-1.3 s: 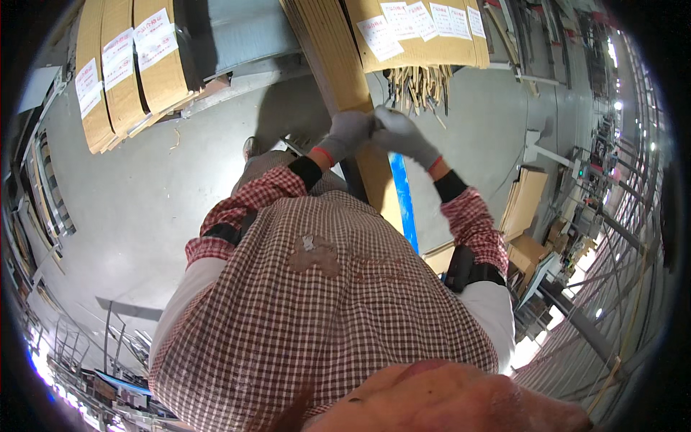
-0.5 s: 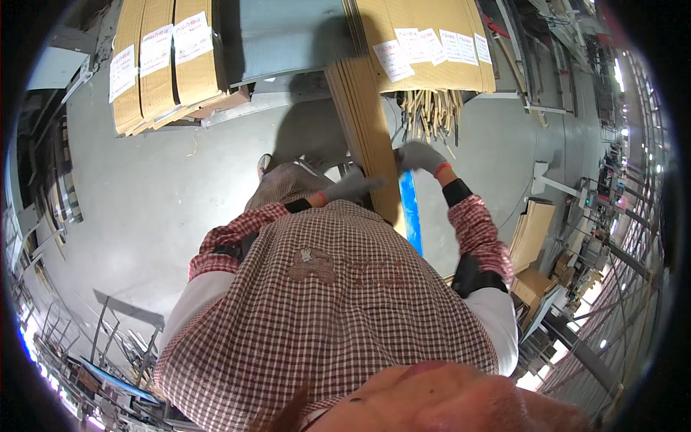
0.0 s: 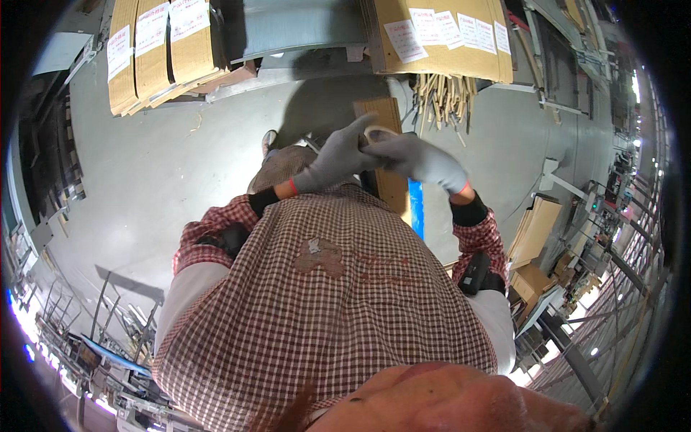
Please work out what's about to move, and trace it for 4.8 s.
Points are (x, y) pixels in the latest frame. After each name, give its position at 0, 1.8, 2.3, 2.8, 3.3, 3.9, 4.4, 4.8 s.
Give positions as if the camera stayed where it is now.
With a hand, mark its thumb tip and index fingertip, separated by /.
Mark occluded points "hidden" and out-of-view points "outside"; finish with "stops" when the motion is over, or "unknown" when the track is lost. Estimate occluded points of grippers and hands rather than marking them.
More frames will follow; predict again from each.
long bundle of cardboard-covered strips: (392, 186) (405, 165) (401, 179) (346, 266) (191, 301) (176, 247) (172, 267) (155, 278)
roll of white tape: (379, 137) hidden (447, 195) hidden hidden hidden hidden hidden
left hand: (380, 160)/(366, 118) (414, 132)/(414, 126) (402, 170)/(408, 164) (316, 247)/(334, 246) (184, 241)/(156, 219) (185, 226)/(167, 211) (173, 240)/(161, 220) (161, 251)/(150, 233)
right hand: (392, 148)/(378, 136) (413, 118)/(412, 119) (456, 186)/(452, 179) (382, 295)/(401, 284) (213, 231)/(199, 194) (187, 207)/(170, 193) (166, 225)/(158, 221) (152, 235)/(145, 230)

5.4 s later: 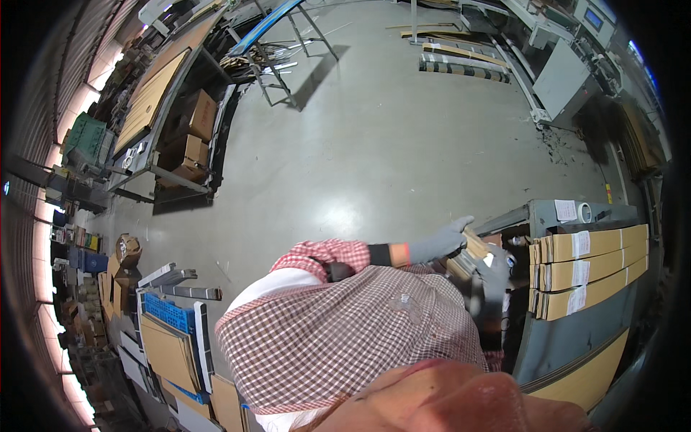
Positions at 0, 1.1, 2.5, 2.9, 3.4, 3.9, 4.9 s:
long bundle of cardboard-covered strips: (471, 254) (461, 232) (513, 392) (526, 388) (574, 331) (462, 374) (458, 388)
roll of white tape: hidden (482, 248) hidden hidden (441, 370) (446, 383) (456, 407)
left hand: (461, 244)/(472, 223) (467, 217)/(470, 200) (523, 375)/(528, 380) (534, 382)/(540, 369) (458, 302)/(456, 297) (504, 356)/(523, 359) (543, 338)/(551, 327)
right hand: (477, 260)/(483, 246) (439, 247)/(469, 229) outside/(347, 427) (316, 425)/(323, 418) (459, 394)/(459, 378) (303, 421)/(306, 411) (464, 395)/(468, 399)

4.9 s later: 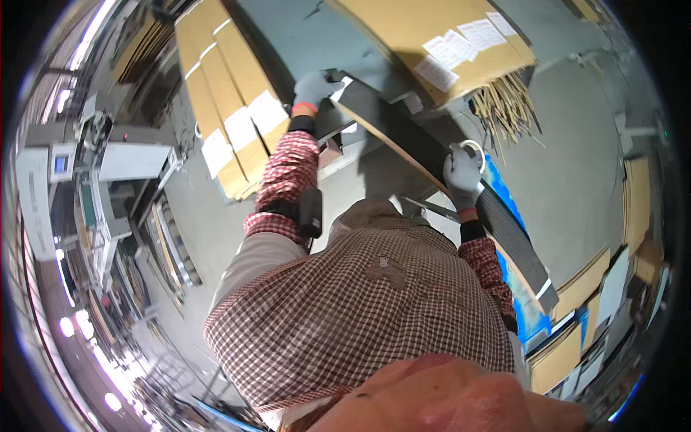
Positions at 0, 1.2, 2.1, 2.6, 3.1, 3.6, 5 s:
long bundle of cardboard-covered strips: (445, 167) (444, 158) (465, 191) (425, 128) (287, 23) (253, 37) (283, 20)
long bundle of cardboard-covered strips: hidden hidden hidden hidden (329, 2) (329, 2) (403, 44)
roll of white tape: (469, 157) (472, 154) (488, 159) (425, 99) (368, 58) hidden (454, 114)
left hand: (343, 87)/(328, 79) (340, 80)/(334, 74) (387, 144)/(382, 134) (363, 56)/(354, 50) (264, 125)/(248, 122) (256, 132)/(249, 144) (425, 73)/(407, 65)
right hand: (450, 156)/(454, 145) (453, 152)/(456, 142) (478, 163)/(480, 151) (496, 242)/(496, 207) (335, 76)/(344, 58) (332, 100)/(334, 94) (454, 86)/(448, 89)

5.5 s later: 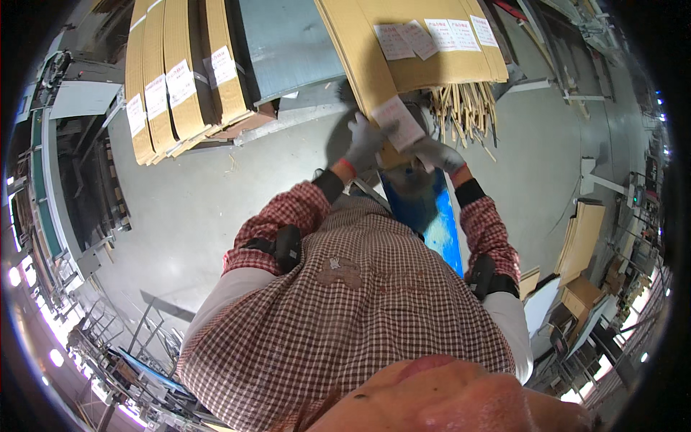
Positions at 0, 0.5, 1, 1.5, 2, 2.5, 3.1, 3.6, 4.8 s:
long bundle of cardboard-covered strips: (362, 59) (372, 87) (366, 50) (369, 33) (359, 56) (364, 50) (378, 90) (385, 62) (413, 152)
roll of white tape: (425, 161) (434, 166) hidden hidden hidden (363, 164) (418, 130) (449, 149) (437, 146)
left hand: (397, 125)/(367, 110) (399, 146)/(391, 142) (375, 173)/(372, 133) (379, 167)/(381, 135) (371, 152)/(379, 143) (380, 166)/(391, 156) (426, 156)/(419, 133) (439, 154)/(432, 153) (392, 161)/(397, 151)
right hand: (407, 157)/(406, 155) (425, 188)/(421, 181) (402, 181)/(389, 170) (388, 177)/(369, 162) (403, 133)/(406, 122) (386, 163)/(404, 142) (421, 147)/(424, 136) (451, 140)/(456, 138) (437, 154)/(432, 149)

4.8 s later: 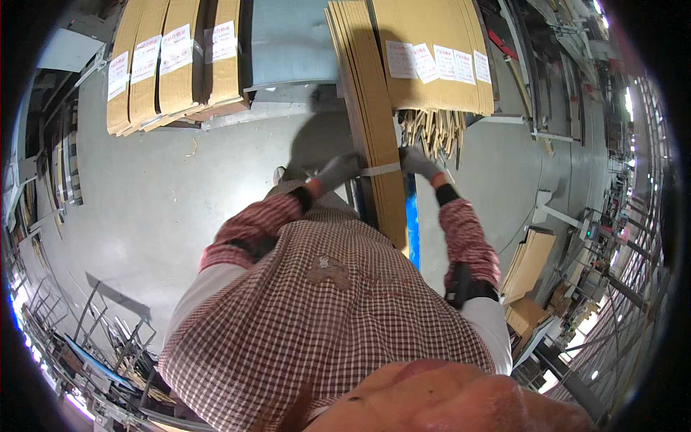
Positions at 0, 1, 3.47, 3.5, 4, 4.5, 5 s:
long bundle of cardboard-covered strips: (380, 162) (377, 191) (394, 233) (394, 233) (394, 233) (402, 266) (362, 298)
roll of white tape: (403, 158) (390, 135) (394, 160) (392, 162) (409, 191) (425, 222) (351, 308)
left hand: (360, 170)/(365, 161) (393, 176)/(388, 166) (382, 167)/(379, 155) (381, 167)/(379, 156) (380, 163)/(388, 150) (389, 176)/(395, 171) (325, 244)/(350, 250)
right hand: (403, 165)/(397, 160) (395, 171)/(391, 163) (394, 166)/(404, 155) (409, 166)/(419, 157) (381, 159)/(375, 147) (429, 217)/(432, 206) (385, 322)/(385, 299)

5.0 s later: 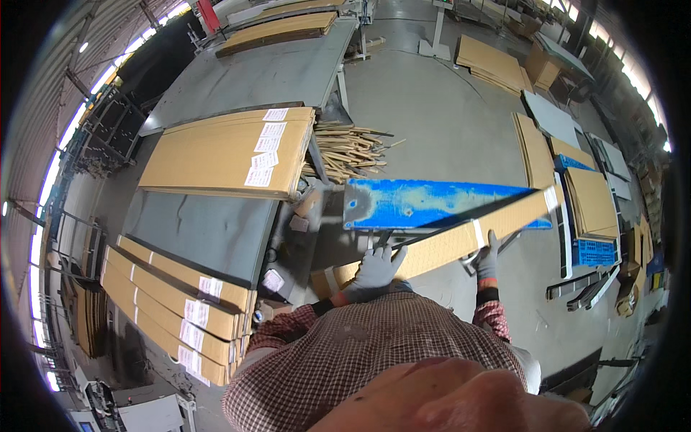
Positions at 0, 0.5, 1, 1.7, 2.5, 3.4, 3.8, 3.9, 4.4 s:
long bundle of cardboard-covered strips: (448, 246) (413, 226) (409, 292) (414, 286) (409, 292) (399, 293) (399, 288) (396, 284) (398, 300)
left hand: (389, 266)/(399, 246) (385, 248)/(381, 236) (397, 298)/(379, 268) (402, 283)/(388, 260) (399, 292)/(383, 265) (390, 296)/(373, 274) (392, 298)/(374, 279) (386, 289)/(371, 271) (388, 298)/(382, 282)
right hand: (496, 229)/(476, 225) (389, 291)/(388, 265) (407, 291)/(402, 268) (417, 277)/(409, 256) (414, 282)/(410, 266) (412, 292)/(404, 267) (413, 289)/(401, 262) (411, 283)/(399, 259) (409, 294)/(405, 292)

